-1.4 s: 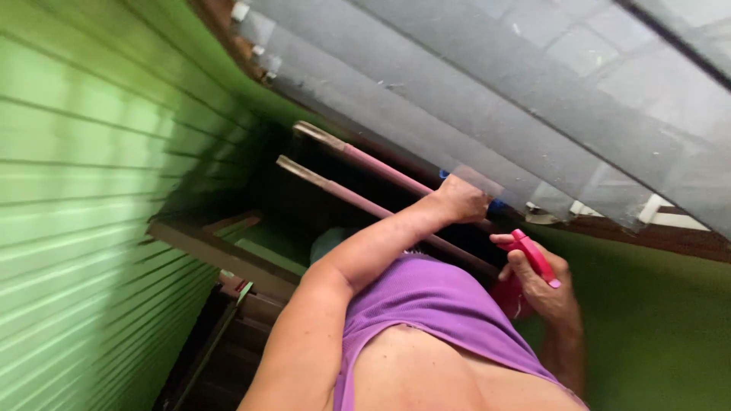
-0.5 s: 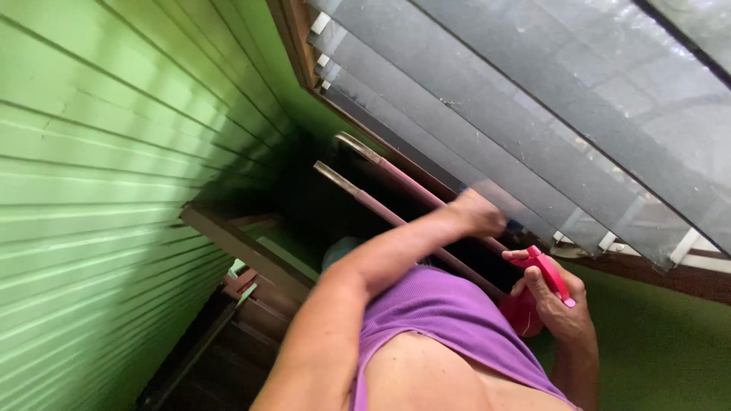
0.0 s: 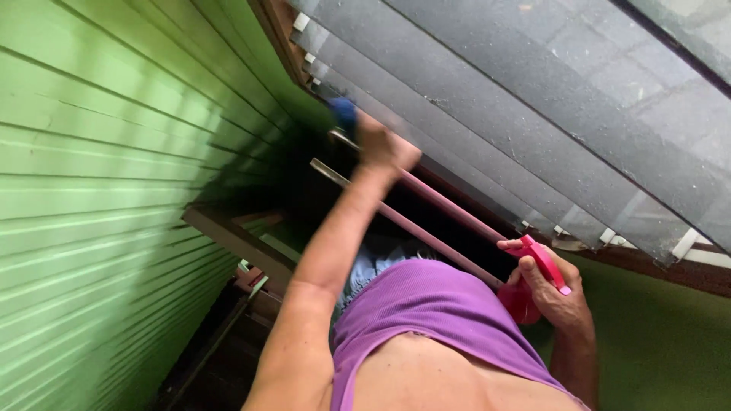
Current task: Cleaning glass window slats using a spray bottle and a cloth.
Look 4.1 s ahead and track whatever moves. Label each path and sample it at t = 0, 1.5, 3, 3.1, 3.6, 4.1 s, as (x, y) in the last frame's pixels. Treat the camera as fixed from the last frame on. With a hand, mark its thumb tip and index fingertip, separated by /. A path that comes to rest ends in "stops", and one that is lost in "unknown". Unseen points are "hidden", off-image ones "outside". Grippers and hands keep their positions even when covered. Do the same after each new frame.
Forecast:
blue cloth: (346, 114) (422, 162) (294, 129) (330, 104) (403, 152) (388, 144)
pink spray bottle: (530, 283) (519, 268) (510, 258) (511, 258) (516, 265) (533, 278)
left hand: (409, 134)/(403, 120) (433, 182)/(432, 181) (308, 130)/(293, 112) (340, 126)/(331, 105) (417, 172)/(416, 171) (433, 167)/(433, 157)
right hand: (523, 259)/(508, 245) (509, 243)/(498, 232) (496, 235)/(484, 225) (497, 236)/(485, 225) (503, 239)/(492, 230) (525, 256)/(513, 246)

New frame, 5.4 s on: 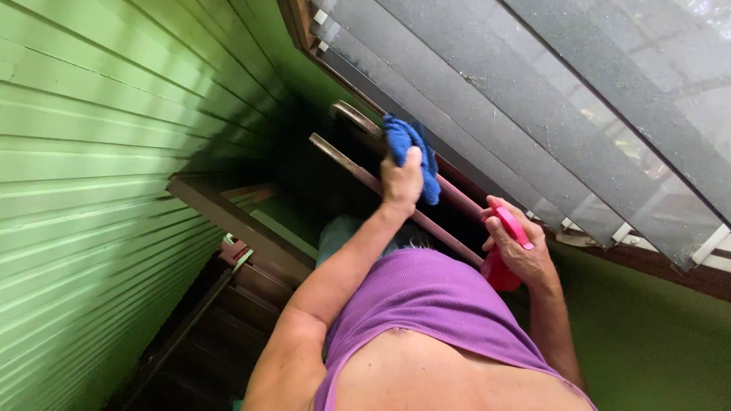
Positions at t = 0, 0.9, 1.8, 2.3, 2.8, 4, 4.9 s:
blue cloth: (413, 153) (440, 175) (361, 89) (445, 179) (343, 137) (311, 103) (401, 104)
pink spray bottle: (506, 248) (492, 258) (483, 226) (471, 231) (460, 235) (509, 240) (523, 251)
left hand: (414, 148)/(417, 147) (440, 157)/(440, 158) (309, 54)/(339, 59) (385, 165)/(420, 156) (298, 106)/(317, 93) (329, 100)/(323, 96) (417, 109)/(392, 66)
right hand: (492, 220)/(489, 203) (473, 237)/(468, 232) (466, 220)/(463, 213) unknown

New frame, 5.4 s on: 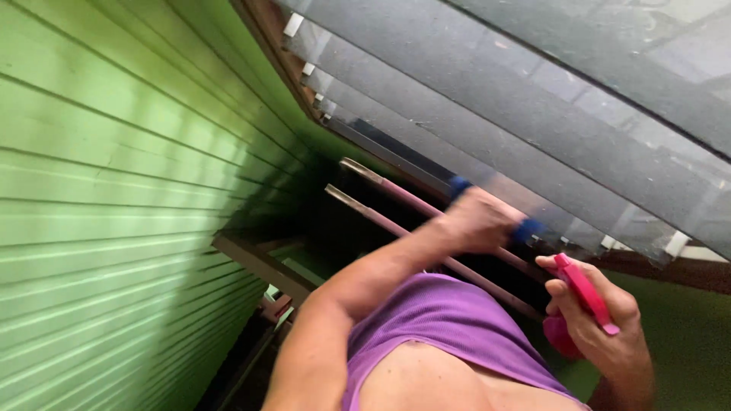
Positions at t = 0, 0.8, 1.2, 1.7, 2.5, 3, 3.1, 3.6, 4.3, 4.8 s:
blue cloth: (493, 209) (394, 151) (412, 163) (483, 194) (510, 211) (319, 148) (360, 160) (511, 229) (438, 191) (508, 239)
pink spray bottle: (574, 308) (547, 292) (572, 312) (595, 321) (571, 310) (566, 304) (560, 302) (567, 307) (577, 312) (582, 320)
left hand: (499, 231)/(498, 228) (440, 165)/(426, 168) (451, 182)/(426, 186) (494, 213)/(495, 213) (529, 226)/(524, 228) (321, 149)/(312, 142) (351, 155)/(347, 145) (490, 182)/(513, 194) (410, 150)/(421, 176) (491, 185)/(526, 196)
right hand: (551, 286)/(548, 260) (521, 269)/(515, 249) (554, 300)/(545, 274) (573, 304)/(564, 274) (549, 289)/(539, 264) (543, 285)/(532, 262) (539, 285)/(530, 258) (543, 284)/(535, 262) (560, 293)/(552, 267) (564, 299)/(559, 273)

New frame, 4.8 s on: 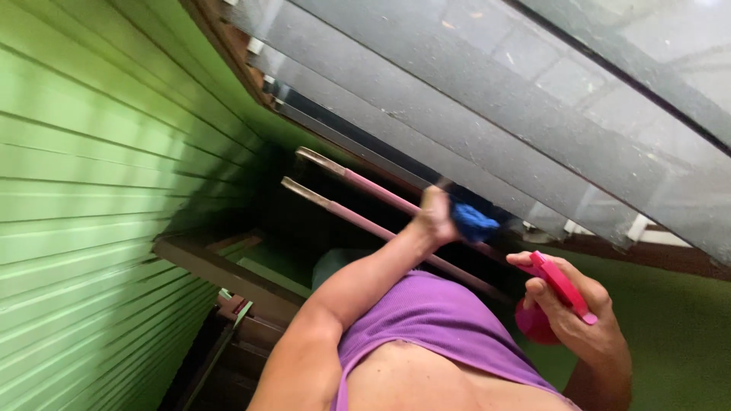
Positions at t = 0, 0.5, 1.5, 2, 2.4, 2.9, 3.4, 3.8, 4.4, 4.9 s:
blue cloth: (472, 221) (326, 137) (261, 161) (251, 157) (357, 118) (507, 192) (294, 75) (397, 129) (485, 189) (416, 136)
pink spray bottle: (548, 299) (540, 291) (514, 270) (516, 263) (528, 280) (580, 311) (545, 292) (543, 283) (584, 309) (575, 307)
left hand: (454, 168)/(487, 178) (284, 106)/(304, 133) (255, 158)/(249, 138) (246, 156)/(229, 131) (372, 138)/(365, 88) (511, 216)/(519, 215) (383, 89)/(381, 85) (403, 151)/(407, 150) (503, 228)/(503, 216) (412, 157)/(414, 156)
right hand: (531, 280)/(524, 255) (525, 274)/(514, 247) (493, 257)/(481, 235) (502, 238)/(491, 217) (511, 255)/(497, 232) (572, 292)/(560, 262) (529, 275)/(516, 248) (525, 264)/(514, 237) (569, 289)/(555, 262) (566, 283)/(554, 255)

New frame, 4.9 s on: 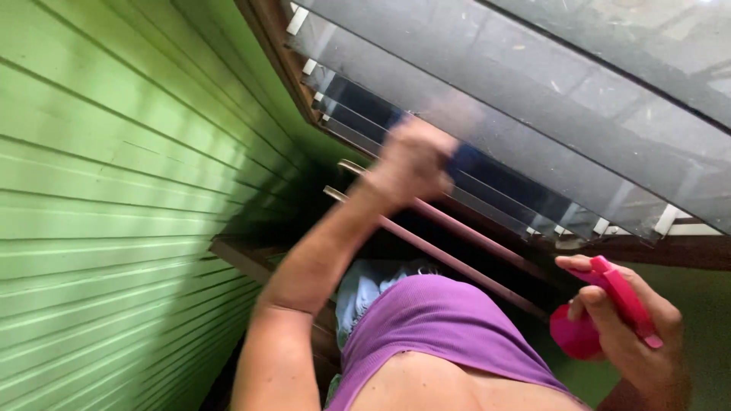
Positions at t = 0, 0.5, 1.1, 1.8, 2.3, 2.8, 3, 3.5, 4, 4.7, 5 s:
blue cloth: (440, 146) (428, 140) (408, 129) (127, 186) (216, 183) (293, 196) (299, 195) (314, 114) (566, 217) (517, 197) (479, 173)
pink spray bottle: (598, 311) (588, 306) (571, 295) (498, 252) (501, 257) (500, 256) (506, 255) (540, 266) (610, 312) (613, 318) (609, 304)
left hand: (436, 166)/(438, 164) (456, 174)/(454, 173) (402, 162)/(414, 120) (146, 198)/(118, 199) (240, 190)/(239, 180) (289, 203)/(294, 194) (285, 202)/(284, 185) (332, 135)/(308, 107) (569, 230)/(579, 223) (533, 225)/(532, 220) (461, 182)/(464, 178)
right hand: (587, 285)/(577, 259) (571, 282)/(560, 256) (554, 272)/(544, 246) (470, 241)/(459, 224) (471, 240)/(462, 222) (473, 241)/(463, 223) (479, 244)/(468, 223) (528, 243)/(517, 224) (610, 289)/(601, 261) (616, 294)/(602, 267) (613, 275)/(600, 254)

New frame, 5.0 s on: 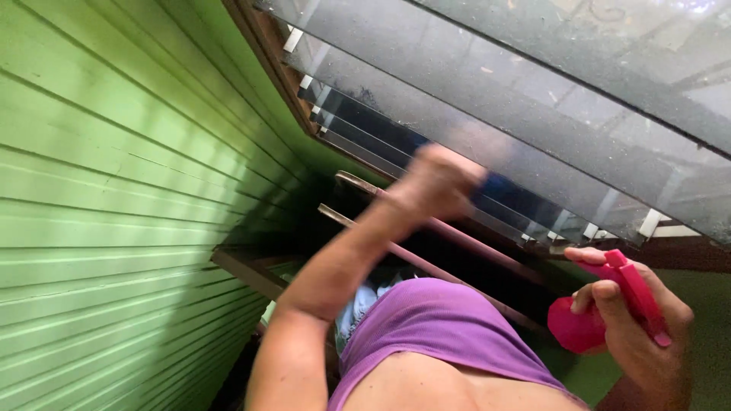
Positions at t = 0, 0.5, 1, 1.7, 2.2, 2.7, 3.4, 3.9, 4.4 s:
blue cloth: (474, 180) (342, 155) (524, 242) (409, 179) (253, 147) (282, 101) (469, 147) (465, 139) (307, 64)
pink spray bottle: (603, 305) (574, 289) (579, 298) (570, 298) (566, 283) (569, 294) (626, 328) (621, 325) (607, 318)
left hand: (457, 189)/(459, 186) (346, 160)/(338, 148) (496, 243)/(519, 226) (398, 154)/(401, 171) (260, 161)/(239, 137) (294, 119)/(274, 99) (496, 174)/(499, 177) (496, 159)/(501, 142) (395, 92)/(387, 78)
right hand: (606, 276)/(593, 256) (563, 261)/(555, 240) (566, 266)/(563, 243) (560, 264)/(558, 241) (554, 249)/(534, 230) (555, 264)/(549, 232) (622, 300)/(605, 271) (619, 301)/(604, 273) (597, 290)/(582, 260)

